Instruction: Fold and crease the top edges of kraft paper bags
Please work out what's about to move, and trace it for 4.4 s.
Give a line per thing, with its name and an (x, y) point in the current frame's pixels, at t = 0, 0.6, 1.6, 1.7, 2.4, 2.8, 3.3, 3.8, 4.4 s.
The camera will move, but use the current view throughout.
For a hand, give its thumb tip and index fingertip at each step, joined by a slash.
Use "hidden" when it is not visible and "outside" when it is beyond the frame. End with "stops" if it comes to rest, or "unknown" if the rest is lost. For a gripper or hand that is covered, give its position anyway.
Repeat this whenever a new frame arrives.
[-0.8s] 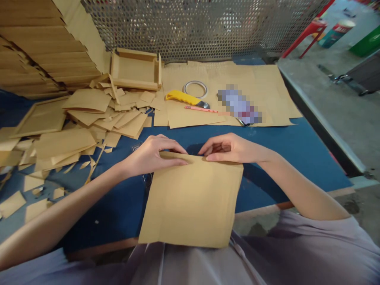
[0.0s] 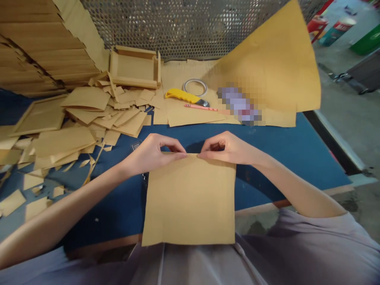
square kraft paper bag sheet: (191, 198) (183, 181) (182, 187) (182, 190) (182, 189) (184, 192) (185, 196) (185, 198) (197, 170)
left hand: (188, 155)/(185, 158) (169, 142)/(166, 144) (187, 151)/(186, 144) (188, 152)/(186, 146) (184, 148)/(181, 151) (181, 146)/(182, 151) (186, 152)/(186, 150) (189, 153)/(184, 157) (175, 132)/(166, 136)
right hand: (200, 158)/(202, 161) (215, 141)/(219, 145) (204, 141)/(203, 141) (202, 142)/(200, 141) (200, 154)/(195, 142) (202, 149)/(199, 149) (198, 151)/(195, 153) (197, 152)/(200, 156) (215, 123)/(228, 128)

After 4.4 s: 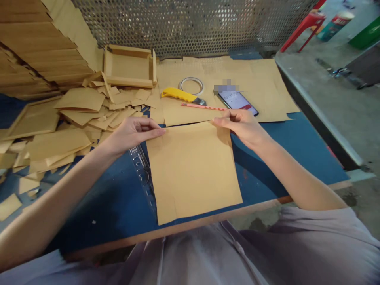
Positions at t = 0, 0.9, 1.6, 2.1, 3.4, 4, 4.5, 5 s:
square kraft paper bag sheet: (194, 170) (190, 171) (189, 170) (188, 174) (195, 194) (198, 194) (199, 194) (191, 189)
left hand: (170, 132)/(162, 136) (182, 147)/(183, 132) (190, 155)/(181, 137) (182, 149)/(171, 154) (187, 153)/(185, 160) (164, 154)/(164, 159) (187, 152)/(186, 157) (182, 147)/(181, 152)
right hand: (211, 122)/(225, 127) (205, 140)/(198, 139) (205, 140)/(197, 135) (200, 141)/(203, 138) (201, 150)/(200, 156) (203, 149)/(203, 153) (198, 149)/(194, 153) (198, 148)/(194, 151)

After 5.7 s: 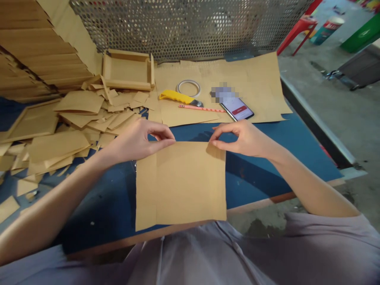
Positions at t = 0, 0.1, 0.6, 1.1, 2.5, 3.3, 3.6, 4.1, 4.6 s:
square kraft paper bag sheet: (181, 183) (181, 182) (184, 159) (188, 174) (192, 171) (189, 171) (195, 170) (191, 172) (194, 170)
left hand: (175, 143)/(172, 147) (175, 143)/(172, 147) (167, 127)/(166, 128) (182, 135)/(184, 137) (183, 133)/(184, 140) (194, 153)/(191, 130) (193, 148)/(190, 133) (193, 148)/(191, 145) (190, 146)/(189, 147)
right hand: (213, 144)/(211, 147) (213, 145)/(211, 147) (208, 126)/(202, 122) (202, 142)/(199, 124) (214, 127)/(217, 129) (206, 139)/(201, 141) (204, 144)/(203, 143) (211, 128)/(209, 128) (206, 134)/(210, 138)

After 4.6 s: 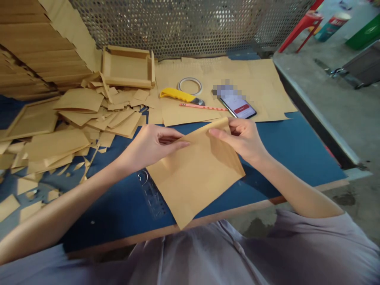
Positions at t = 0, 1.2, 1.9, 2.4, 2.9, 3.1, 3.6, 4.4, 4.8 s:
square kraft paper bag sheet: (195, 169) (202, 147) (203, 151) (194, 177) (193, 183) (187, 179) (186, 179) (178, 182) (194, 166)
left hand: (190, 146)/(190, 146) (162, 119)/(162, 103) (172, 130)/(171, 127) (176, 149)/(177, 149) (181, 148)/(179, 153) (177, 144)/(174, 149) (172, 147)/(171, 152) (205, 135)/(202, 140) (179, 134)/(176, 137)
right hand: (208, 133)/(211, 137) (230, 113)/(231, 117) (224, 116)/(224, 121) (193, 144)/(195, 147) (187, 146)/(186, 153) (190, 142)/(193, 147) (213, 136)/(215, 141) (205, 134)/(207, 141) (216, 119)/(219, 125)

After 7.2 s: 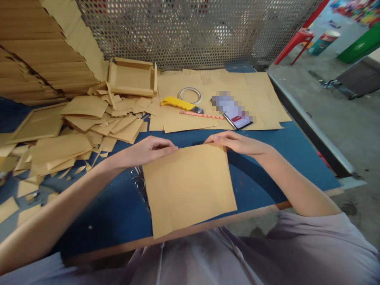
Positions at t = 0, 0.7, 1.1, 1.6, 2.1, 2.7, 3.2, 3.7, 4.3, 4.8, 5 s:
square kraft paper bag sheet: (189, 187) (179, 191) (178, 194) (173, 189) (174, 176) (171, 194) (177, 184) (176, 180) (185, 177) (187, 184) (187, 183)
right hand: (209, 141)/(202, 148) (206, 152)/(196, 151) (198, 155)/(193, 157) (196, 148)/(195, 155) (201, 144)/(206, 143) (196, 148)/(204, 153) (197, 148)/(201, 148) (211, 177)/(216, 171) (225, 189)/(227, 183) (211, 151)/(200, 149) (199, 155)/(182, 149)

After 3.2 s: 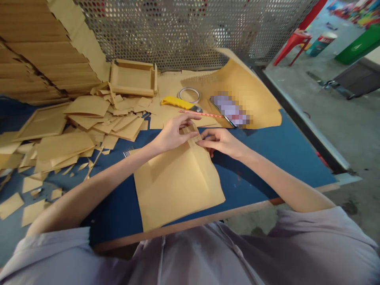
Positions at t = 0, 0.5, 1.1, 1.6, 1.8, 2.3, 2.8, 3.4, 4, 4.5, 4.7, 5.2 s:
square kraft paper bag sheet: (176, 178) (176, 173) (185, 172) (187, 178) (186, 177) (188, 176) (189, 170) stops
clear plastic ruler: (128, 154) (128, 154) (128, 154) (128, 154) (128, 154) (128, 154) (136, 184) (139, 177) (120, 163) (167, 167) (187, 169) (184, 162)
left hand: (199, 133)/(202, 120) (194, 127)/(195, 115) (209, 180)/(216, 158) (209, 193)/(218, 170) (209, 195)/(219, 177) (175, 190)/(187, 183) (124, 189)/(137, 176) (99, 193)/(131, 183) (81, 179)/(106, 160) unknown
right hand: (196, 144)/(200, 145) (209, 172)/(215, 167) (223, 183)/(226, 179) (210, 147)/(199, 146) (198, 151)/(182, 146) (199, 167)/(185, 141) (205, 152)/(192, 135) (207, 143)/(195, 130) (205, 149)/(193, 135) (200, 155)/(191, 134) (206, 144)/(193, 132) (204, 162)/(195, 155)

